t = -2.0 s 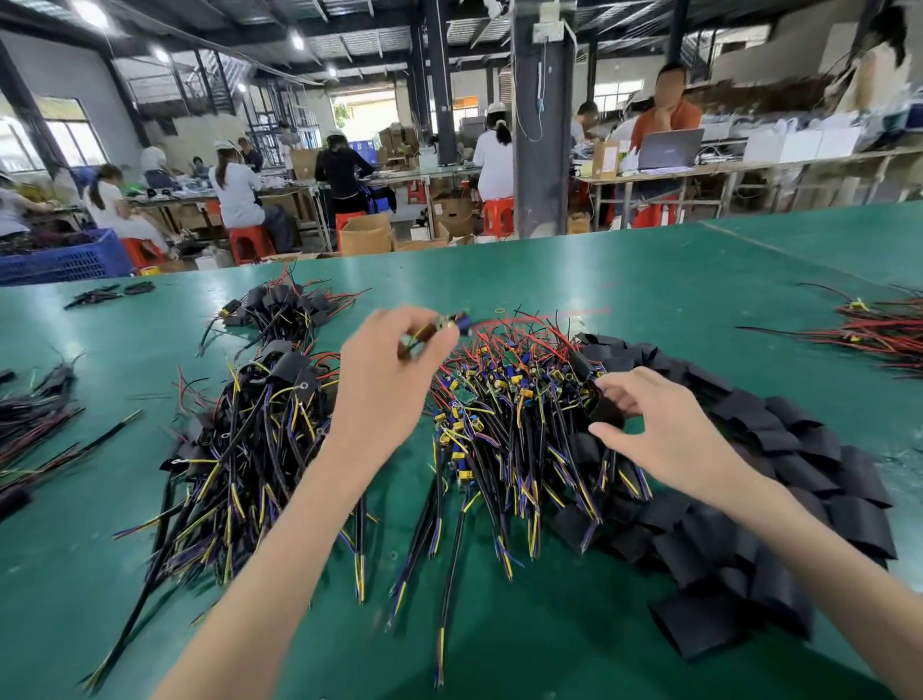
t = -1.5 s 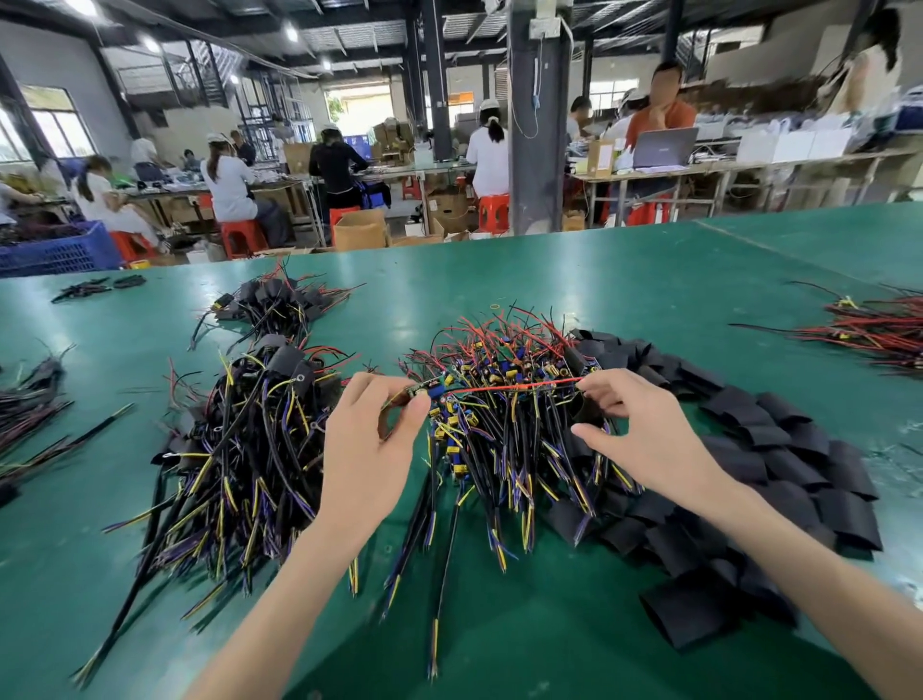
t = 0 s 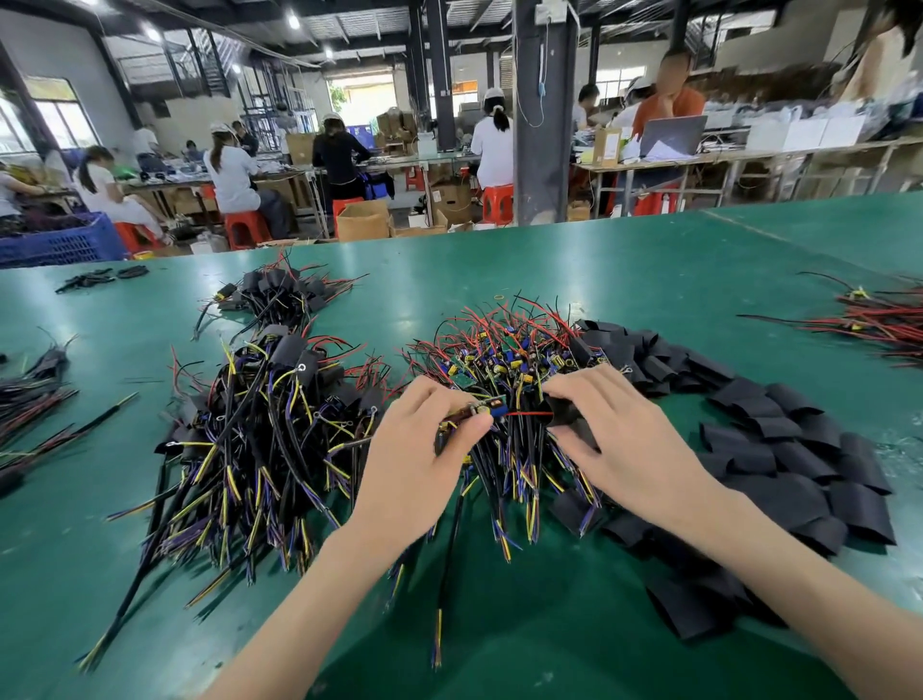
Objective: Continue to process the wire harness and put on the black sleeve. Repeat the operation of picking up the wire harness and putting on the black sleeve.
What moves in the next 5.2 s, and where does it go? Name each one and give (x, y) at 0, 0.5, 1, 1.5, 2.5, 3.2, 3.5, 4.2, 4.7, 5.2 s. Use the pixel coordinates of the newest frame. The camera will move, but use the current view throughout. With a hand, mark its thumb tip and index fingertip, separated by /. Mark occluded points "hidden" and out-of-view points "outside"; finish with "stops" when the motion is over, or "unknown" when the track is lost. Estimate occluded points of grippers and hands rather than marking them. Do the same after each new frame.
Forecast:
wire harness with red leads: (490, 411) (502, 423) (508, 438) (509, 431) (506, 439) (236, 352) hidden hidden hidden hidden
black sleeve: (562, 411) (544, 425) (543, 444) (532, 435) (526, 443) hidden hidden hidden hidden hidden
wire harness with red leads: hidden hidden hidden hidden hidden hidden hidden hidden (452, 424) (441, 405)
left hand: (484, 412)/(476, 411) (504, 425)/(494, 422) (510, 439)/(507, 431) (507, 433)/(500, 423) (507, 439)/(503, 440) (234, 357)/(231, 344) (238, 354)/(204, 335) (442, 442)/(438, 428) (447, 430)/(441, 423) (441, 411)/(428, 394)
right hand: (563, 431)/(550, 391) (539, 448)/(528, 407) (535, 462)/(529, 427) (532, 449)/(546, 449) (526, 461)/(543, 458) (616, 374)/(611, 373) (683, 385)/(670, 371) (643, 402)/(626, 357) (632, 404)/(633, 355) (622, 407)/(627, 379)

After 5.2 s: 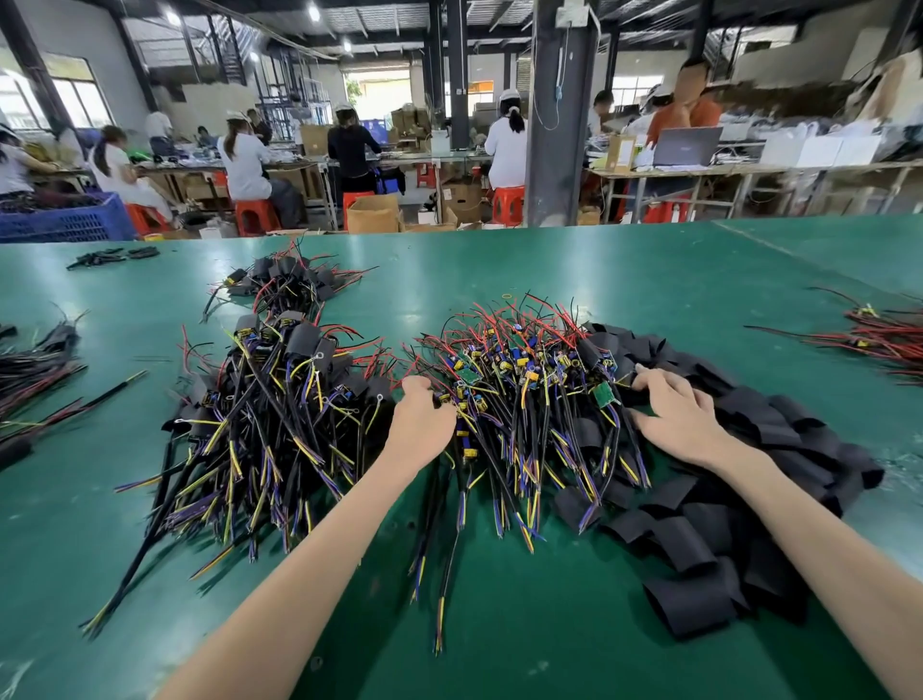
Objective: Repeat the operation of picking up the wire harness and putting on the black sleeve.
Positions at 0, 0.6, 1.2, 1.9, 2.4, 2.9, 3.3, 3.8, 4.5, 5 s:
wire harness with red leads: (446, 398) (452, 380) (424, 314) (461, 363) (472, 368) (491, 393) (494, 400) (498, 426) (516, 411) (521, 412)
black sleeve: hidden hidden (636, 389) (620, 365) (607, 376) (610, 365) (594, 377) (550, 415) (560, 409) (561, 409)
left hand: (445, 404)/(433, 386) (466, 390)/(451, 364) (421, 331)/(446, 288) (458, 363)/(461, 372) (473, 366)/(467, 375) (487, 389)/(490, 391) (490, 405)/(492, 397) (508, 439)/(530, 381) (501, 418)/(504, 406) (504, 418)/(510, 408)
right hand: (625, 410)/(632, 383) (639, 399)/(622, 367) (622, 398)/(627, 374) (591, 382)/(605, 357) (581, 396)/(594, 369) (584, 386)/(599, 357) (579, 402)/(585, 360) (537, 442)/(545, 393) (544, 434)/(550, 392) (542, 432)/(545, 393)

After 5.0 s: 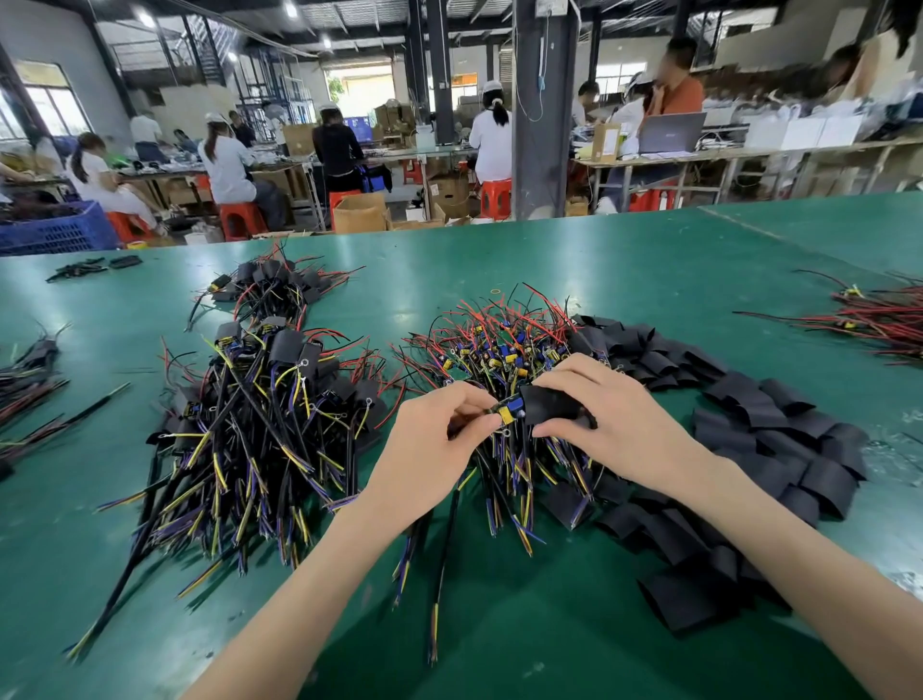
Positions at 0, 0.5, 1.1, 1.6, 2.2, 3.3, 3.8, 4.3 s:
wire harness with red leads: (509, 410) (510, 433) (489, 425) (299, 297) hidden hidden hidden hidden
black sleeve: (549, 406) (544, 428) (529, 426) (339, 271) (262, 328) stops
wire harness with red leads: hidden hidden hidden hidden hidden (446, 436) (443, 426) (448, 367)
black sleeve: hidden hidden hidden hidden (629, 394) (635, 399) (637, 393) (661, 359)
left hand: (492, 417)/(498, 406) (502, 431)/(507, 419) (499, 428)/(503, 419) (325, 303)/(312, 269) (280, 348)/(263, 329) (442, 432)/(417, 408) (445, 421)/(444, 405) (439, 377)/(454, 345)
right hand: (532, 429)/(533, 389) (526, 455)/(523, 419) (513, 449)/(514, 410) (581, 365)/(590, 324) (661, 393)/(627, 379) (626, 402)/(631, 379) (627, 398)/(634, 372) (649, 367)/(669, 348)

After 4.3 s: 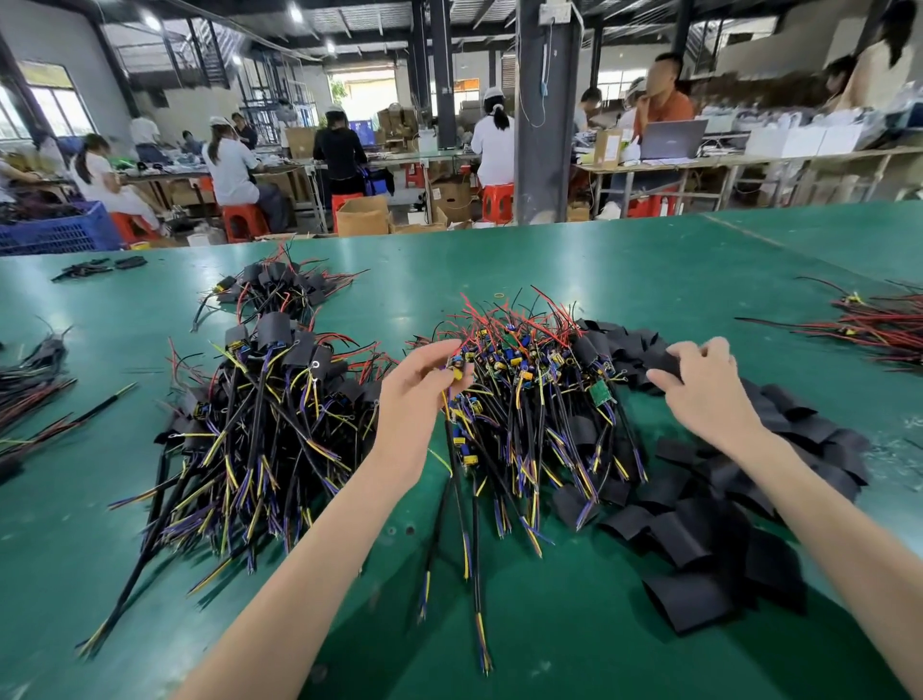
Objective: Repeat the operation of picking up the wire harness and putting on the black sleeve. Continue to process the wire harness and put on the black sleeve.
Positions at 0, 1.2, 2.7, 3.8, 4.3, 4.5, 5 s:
wire harness with red leads: (456, 369) (453, 393) (479, 415) (500, 409) (504, 416) (491, 421) (461, 391)
black sleeve: (665, 364) (595, 371) (554, 401) (541, 411) (535, 416) (526, 424) (497, 387)
left hand: (446, 379)/(461, 347) (480, 393)/(484, 392) (513, 418)/(510, 399) (485, 411)/(491, 426) (495, 416)/(497, 431) (502, 426)/(498, 436) (459, 398)/(472, 366)
right hand: (652, 371)/(673, 352) (583, 389)/(592, 356) (547, 425)/(546, 382) (539, 426)/(531, 391) (531, 434)/(524, 397) (527, 443)/(517, 404) (554, 382)/(555, 349)

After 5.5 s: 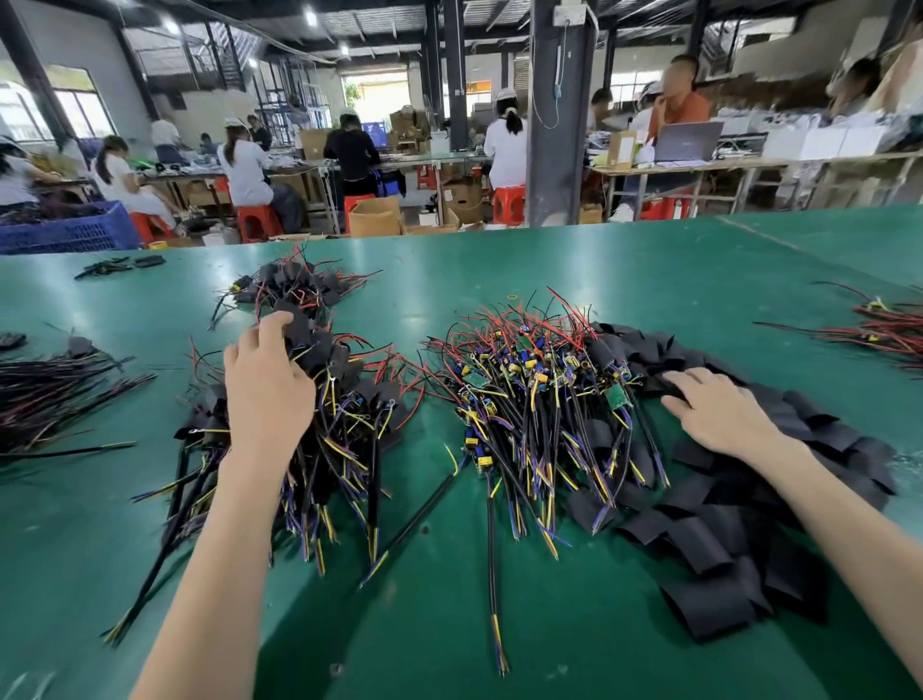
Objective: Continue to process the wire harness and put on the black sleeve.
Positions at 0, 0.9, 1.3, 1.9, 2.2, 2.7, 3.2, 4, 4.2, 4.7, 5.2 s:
wire harness with red leads: (456, 471) (468, 457) (474, 450) (464, 423) (464, 390) (454, 420) (469, 394) (492, 398) (496, 390) (507, 396) (512, 406)
black sleeve: hidden hidden (673, 374) (679, 356) (677, 359) (642, 367) (637, 362) (589, 382) (585, 387) (583, 396) (580, 393)
left hand: (280, 369)/(282, 317) (455, 443)/(452, 428) (468, 451)/(463, 441) (470, 415)/(475, 409) (483, 384)/(471, 384) (473, 411)/(477, 399) (465, 363)/(474, 394) (485, 407)/(520, 408) (485, 391)/(515, 412) (502, 390)/(518, 399) (510, 402)/(520, 411)
right hand: (666, 396)/(668, 376) (680, 390)/(678, 367) (674, 385)/(672, 361) (682, 371)/(687, 345) (669, 363)/(692, 335) (628, 375)/(639, 334) (623, 371)/(632, 332) (579, 401)/(570, 363) (577, 406)/(565, 369) (571, 414)/(555, 375) (572, 411)/(558, 374)

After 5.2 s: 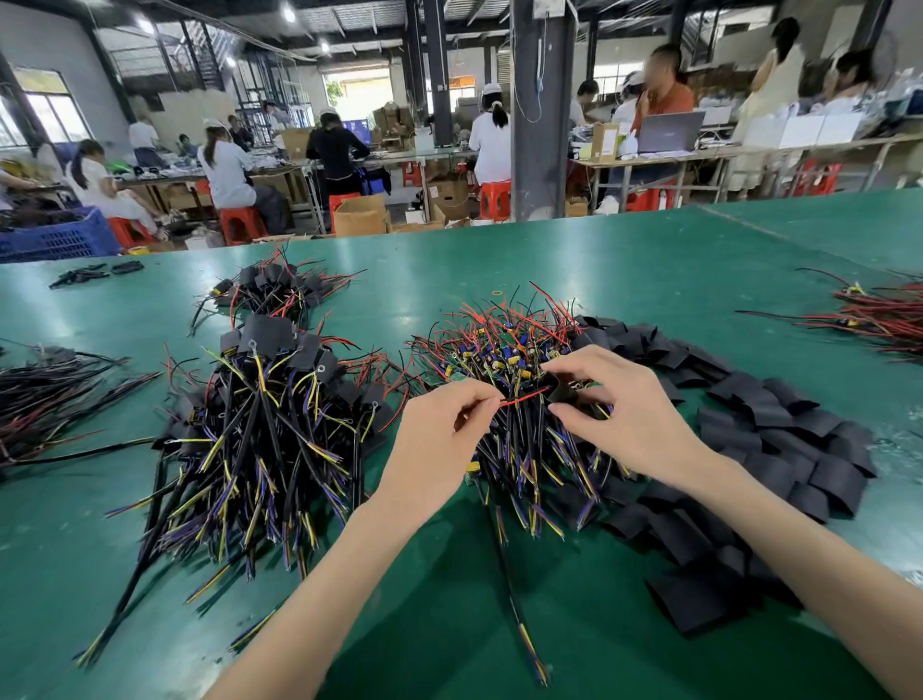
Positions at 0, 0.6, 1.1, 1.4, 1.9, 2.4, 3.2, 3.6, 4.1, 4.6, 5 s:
wire harness with red leads: (493, 404) (502, 414) (518, 437) (520, 436) (518, 412) (517, 424) (509, 426) (502, 428) (496, 423) (496, 417) (366, 331)
black sleeve: (561, 388) (525, 415) (598, 369) (600, 363) (562, 397) (552, 420) (537, 428) (531, 432) (516, 428) (523, 420) (401, 304)
left hand: (491, 400)/(501, 408) (493, 427)/(509, 373) (500, 431)/(503, 426) (522, 454)/(514, 448) (502, 420)/(495, 423) (505, 426)/(496, 427) (500, 424)/(494, 431) (506, 427)/(507, 434) (505, 426)/(505, 418) (497, 428)/(496, 410) (384, 324)/(371, 311)
right hand: (554, 407)/(539, 369) (533, 423)/(519, 408) (592, 374)/(580, 361) (590, 368)/(580, 355) (555, 415)/(541, 378) (548, 433)/(550, 411) (537, 445)/(525, 419) (531, 447)/(530, 430) (528, 441)/(531, 439) (521, 440)/(513, 408) (594, 365)/(599, 348)

